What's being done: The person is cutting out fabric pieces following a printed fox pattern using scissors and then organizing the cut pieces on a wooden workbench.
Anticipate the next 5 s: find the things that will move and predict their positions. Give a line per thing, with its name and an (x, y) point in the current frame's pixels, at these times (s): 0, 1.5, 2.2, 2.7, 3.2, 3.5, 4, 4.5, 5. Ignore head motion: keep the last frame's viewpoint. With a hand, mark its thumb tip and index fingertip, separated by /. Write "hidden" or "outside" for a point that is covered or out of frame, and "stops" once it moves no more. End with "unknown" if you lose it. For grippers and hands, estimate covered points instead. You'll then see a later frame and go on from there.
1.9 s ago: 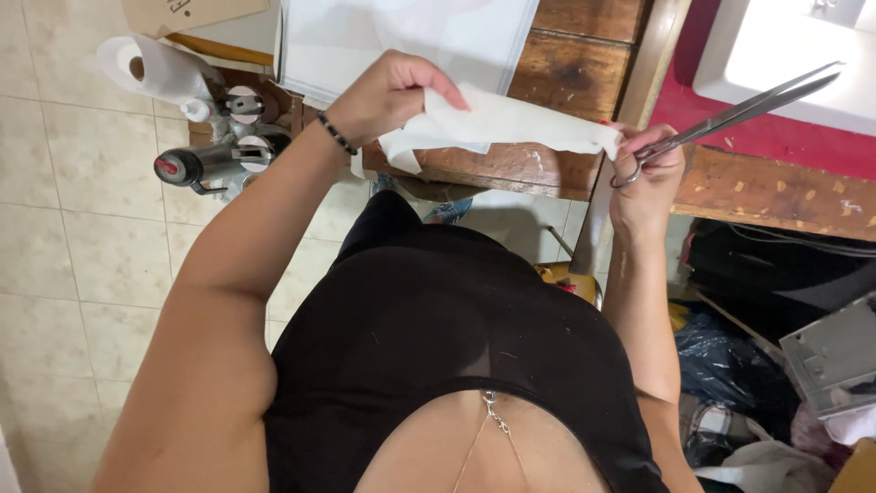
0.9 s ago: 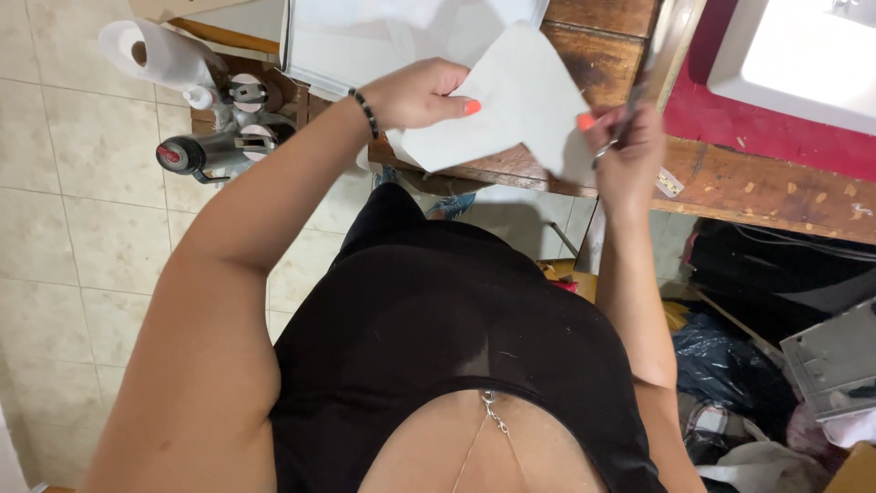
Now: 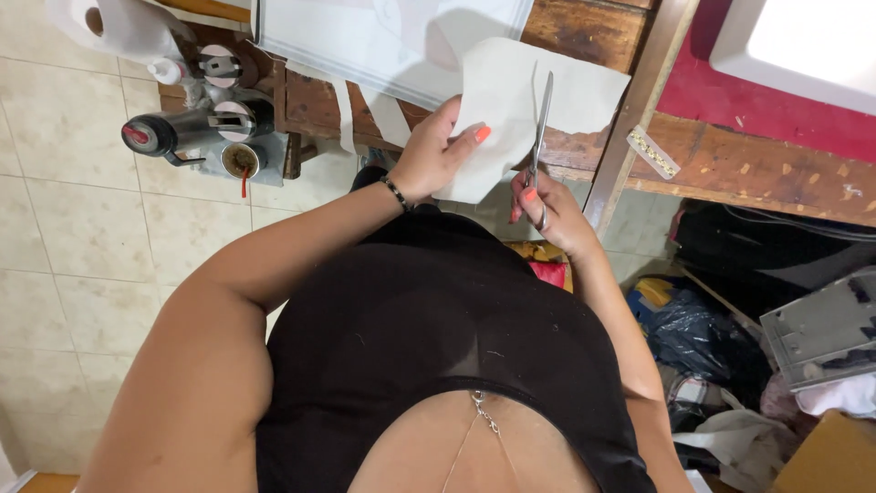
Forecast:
metal scissors: (538, 148) (580, 82) (554, 173) (549, 163) (541, 164) (546, 161) (534, 169) (528, 162) (521, 165)
large cream fabric sheet: (509, 110) (377, 53) (395, 47) stops
small cream fabric piece: hidden (535, 105) (539, 131) (525, 128) (508, 142) (496, 135) (524, 95) (518, 103) (503, 131)
left hand: (487, 123)/(481, 95) (509, 115)/(516, 5) (547, 118)/(538, 117) (531, 119)/(518, 129) (517, 133)/(495, 138) (501, 116)/(480, 129) (508, 98)/(509, 88) (525, 122)/(516, 98) (508, 135)/(505, 120)
right hand: (519, 185)/(508, 199) (560, 113)/(568, 115) (531, 223)/(546, 217) (533, 217)/(544, 215) (530, 215)/(545, 215) (534, 206)/(544, 207) (511, 213)/(520, 209) (507, 206)/(521, 213) (497, 206)/(506, 211)

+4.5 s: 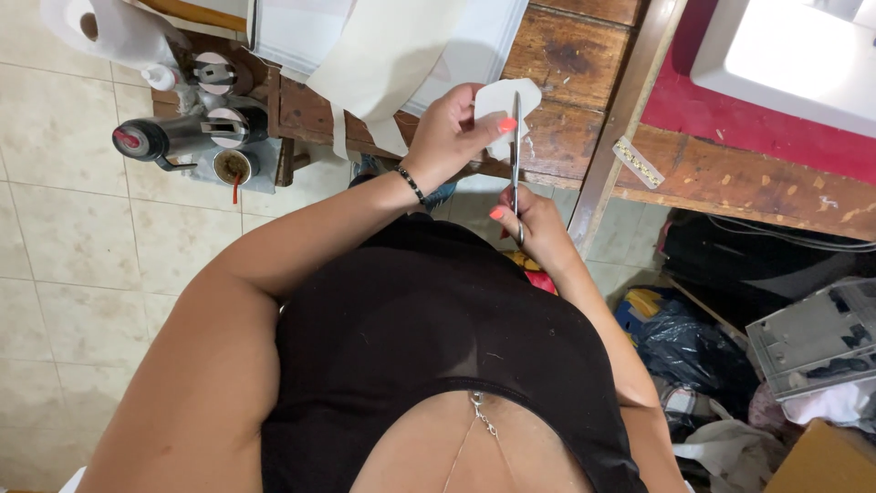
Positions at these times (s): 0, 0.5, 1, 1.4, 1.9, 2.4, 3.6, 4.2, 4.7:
metal scissors: (515, 167) (508, 170) (516, 178) (500, 195) (499, 199) (552, 193) (565, 188) (549, 171) (560, 176)
small cream fabric piece: (504, 110) (489, 137) (466, 131) (466, 171) (467, 187) hidden (532, 121) stops
cream fabric scrap: hidden hidden (526, 68) (526, 68) (526, 68) (526, 68) (544, 63) (567, 110) (544, 78)
left hand: (511, 127)/(502, 104) (494, 140)/(491, 126) (476, 149)/(452, 120) (482, 182)/(504, 66) (478, 188)/(490, 167) (478, 116)/(486, 121) (529, 85)/(533, 48) (538, 116)/(538, 99) (524, 113)/(524, 109)
right hand: (494, 209)/(508, 217) (484, 210)/(493, 216) (505, 221)/(517, 222) (503, 248)/(523, 241) (506, 260)/(517, 250) (553, 239)/(548, 245) (557, 223)/(553, 239) (535, 203)/(534, 222) (541, 217)/(546, 224)

